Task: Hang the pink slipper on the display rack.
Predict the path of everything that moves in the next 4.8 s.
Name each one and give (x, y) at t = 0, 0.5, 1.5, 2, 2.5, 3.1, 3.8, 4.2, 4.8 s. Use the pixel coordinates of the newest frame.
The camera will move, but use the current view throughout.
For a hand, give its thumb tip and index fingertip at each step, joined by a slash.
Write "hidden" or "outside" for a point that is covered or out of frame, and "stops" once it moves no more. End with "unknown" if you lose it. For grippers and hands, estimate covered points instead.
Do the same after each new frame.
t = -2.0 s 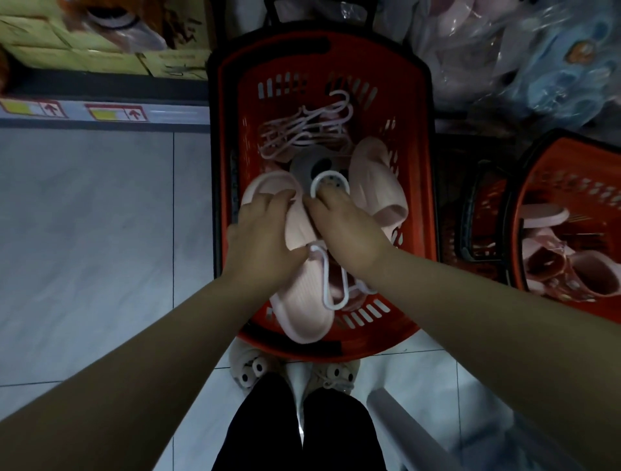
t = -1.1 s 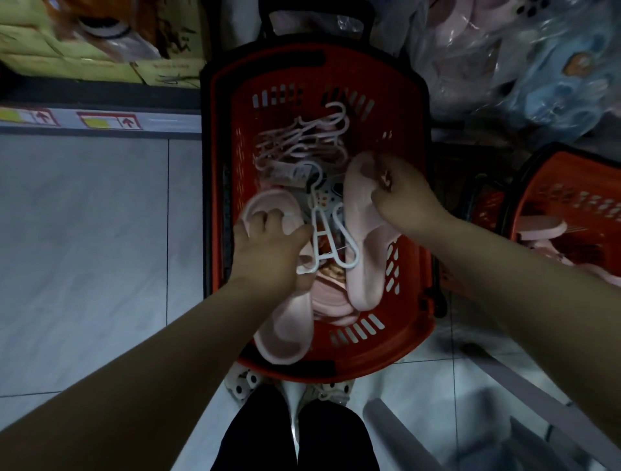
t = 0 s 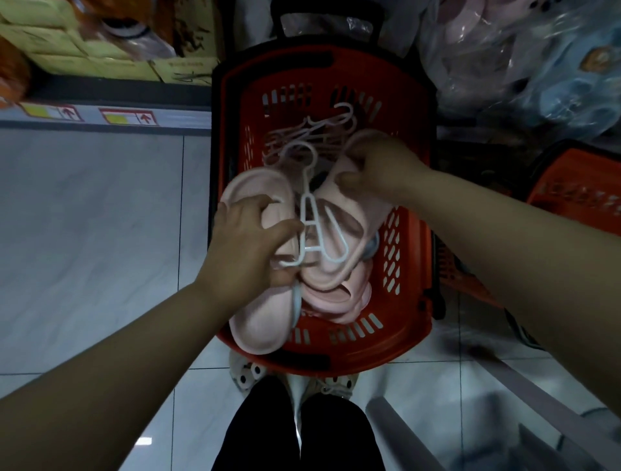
plain pink slipper: (262, 260) (294, 255) (290, 306) hidden hidden hidden hidden hidden hidden
plain pink slipper: (347, 214) (388, 236) (437, 258) hidden hidden hidden hidden hidden hidden
white plastic slipper hanger: (310, 210) (344, 208) (415, 182) hidden hidden hidden hidden hidden hidden
left hand: (296, 271)/(296, 227) (315, 276)/(316, 222) (351, 314)/(316, 169) unknown
right hand: (331, 175)/(343, 157) (366, 184)/(370, 164) (394, 309)/(424, 160) unknown

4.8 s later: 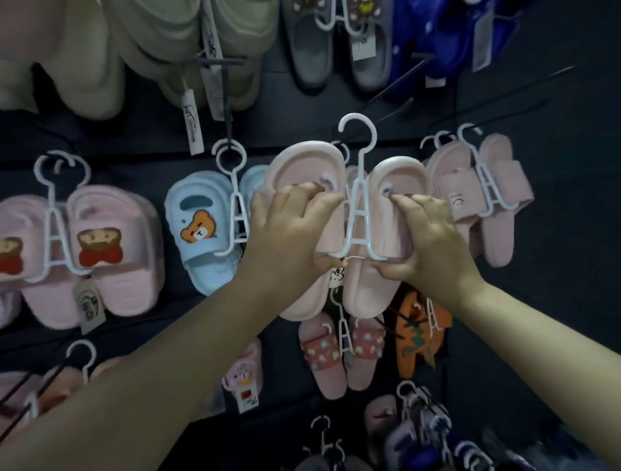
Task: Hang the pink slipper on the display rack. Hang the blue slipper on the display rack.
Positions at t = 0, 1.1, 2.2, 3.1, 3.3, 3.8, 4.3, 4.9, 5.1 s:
plain pink slipper: (306, 229) (335, 223) (380, 272) hidden hidden hidden hidden hidden hidden
plain pink slipper: (385, 236) (385, 216) (445, 262) hidden hidden hidden hidden hidden hidden
white plastic slipper hanger: (360, 194) (371, 185) (427, 228) hidden hidden hidden hidden hidden hidden
left hand: (335, 265)/(333, 198) (352, 240)/(343, 195) (423, 443)/(402, 372) outside outside outside outside outside outside
right hand: (370, 264)/(393, 196) (376, 230)/(375, 179) (443, 433)/(426, 359) outside outside outside outside outside outside

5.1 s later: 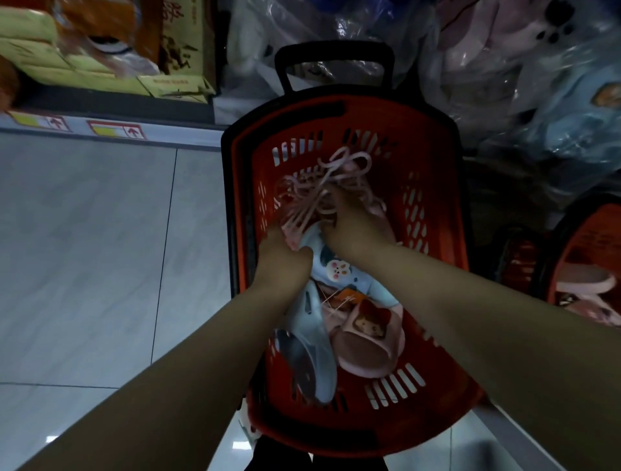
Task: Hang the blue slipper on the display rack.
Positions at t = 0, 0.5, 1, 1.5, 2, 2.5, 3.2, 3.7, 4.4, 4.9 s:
blue clog slipper with bear charm: (309, 342) (309, 342) (309, 342) (305, 341) (311, 345) (312, 343) (327, 338) (328, 347) (323, 351) (314, 353)
blue clog slipper with rabbit charm: (347, 270) (347, 270) (347, 270) (347, 270) (347, 270) (347, 270) (347, 270) (347, 256) (351, 261) (378, 251)
white plastic slipper hanger: (315, 194) (309, 201) (325, 274) (343, 327) (351, 338) (361, 339) (344, 300) (330, 295) (324, 294) (340, 303)
left hand: (304, 243)/(289, 215) (305, 250)/(318, 225) (313, 277)/(318, 254) (303, 335)/(303, 279) (332, 334)/(308, 295) (321, 328)/(316, 270) (331, 329)/(303, 246) (346, 331)/(325, 277) (345, 340)/(321, 283) (352, 364)/(342, 295)
right hand: (325, 215)/(323, 180) (328, 218)/(318, 212) (327, 287)/(333, 280) (358, 337)/(361, 328) (367, 355)/(373, 349) (379, 356)/(382, 348) (355, 322)/(361, 309) (380, 240)/(380, 238) (364, 282)/(374, 251) (391, 241)/(414, 226)

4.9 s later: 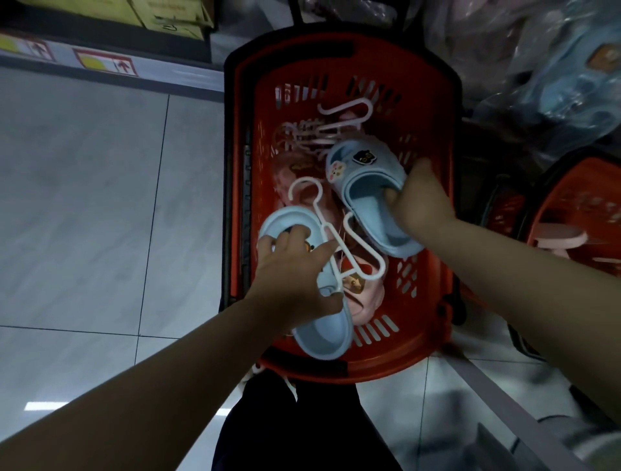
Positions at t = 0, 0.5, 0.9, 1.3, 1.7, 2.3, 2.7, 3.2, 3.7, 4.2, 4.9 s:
blue clog slipper with bear charm: (309, 282) (306, 282) (301, 276) (296, 278) (299, 274) (281, 285) (237, 324) hidden hidden hidden hidden
blue clog slipper with rabbit charm: (374, 194) (358, 206) (373, 249) (366, 264) (366, 270) (384, 276) (449, 249) hidden hidden hidden hidden
white plastic slipper hanger: (335, 238) (331, 236) (329, 236) (326, 244) (328, 238) (339, 245) (411, 212) hidden hidden hidden hidden
left hand: (344, 291)/(338, 229) (340, 293)/(332, 232) (338, 264)/(332, 226) (329, 293)/(328, 235) (327, 290)/(318, 213) (325, 308)/(308, 202) (373, 394)/(320, 172) unknown
right hand: (387, 182)/(410, 170) (389, 211)/(394, 189) (394, 257)/(399, 230) (357, 290)/(343, 203) (351, 296)/(344, 214) (373, 301)/(394, 208) (420, 352)/(486, 177) unknown

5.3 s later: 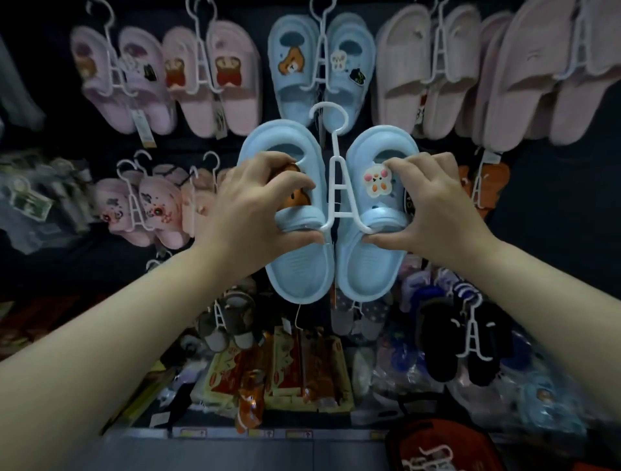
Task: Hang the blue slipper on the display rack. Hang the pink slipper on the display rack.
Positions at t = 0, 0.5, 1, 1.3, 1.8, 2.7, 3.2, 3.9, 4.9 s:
blue clog slipper with bear charm: (292, 212) (270, 101) (277, 71) (286, 57) (282, 65) (289, 66) (289, 66) hidden hidden
blue clog slipper with rabbit charm: (376, 212) (343, 111) (345, 93) (353, 82) (338, 74) (351, 74) (351, 74) hidden hidden
white plastic slipper hanger: (338, 175) (309, 74) (317, 47) (329, 37) (313, 35) (322, 39) (322, 39) hidden hidden
left hand: (324, 233)/(306, 187) (296, 129)/(288, 92) (303, 76)/(302, 52) (309, 82)/(305, 46) (299, 82)/(290, 51) (313, 98)/(310, 85) (321, 170)/(318, 153) (446, 398)/(439, 361) outside
right hand: (363, 237)/(386, 167) (328, 135)/(355, 78) (336, 99)/(362, 47) (340, 98)/(374, 44) (329, 82)/(345, 23) (335, 98)/(345, 65) (340, 181)/(352, 148) (464, 428)/(461, 381) outside

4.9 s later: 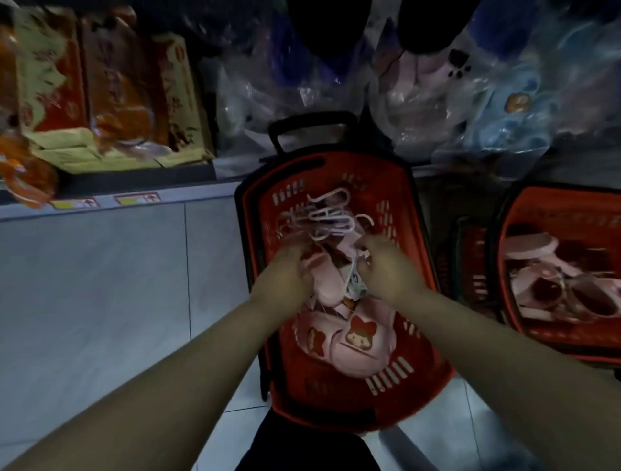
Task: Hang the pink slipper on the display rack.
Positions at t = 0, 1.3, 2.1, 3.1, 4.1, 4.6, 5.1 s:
white plastic slipper hanger: (328, 218) (329, 276) (376, 329) (339, 314) (326, 297) (330, 325) (329, 342)
pink slipper with cartoon girl: (318, 336) (318, 336) (324, 339) (316, 332) (309, 328) (312, 351) (305, 367)
pink slipper with cartoon girl: (320, 272) (320, 272) (320, 272) (320, 272) (320, 272) (304, 275) (347, 292)
left hand: (304, 270)/(308, 245) (331, 268)/(336, 270) (346, 339)/(356, 346) (343, 322)/(334, 302) (328, 355)/(318, 314) (332, 367)/(328, 320) (328, 416)/(325, 360)
right hand: (357, 256)/(355, 239) (362, 290)/(376, 264) (376, 347)/(370, 345) (337, 323)/(345, 320) (344, 275)/(344, 261) (295, 297)/(296, 274) (331, 267)/(342, 272)

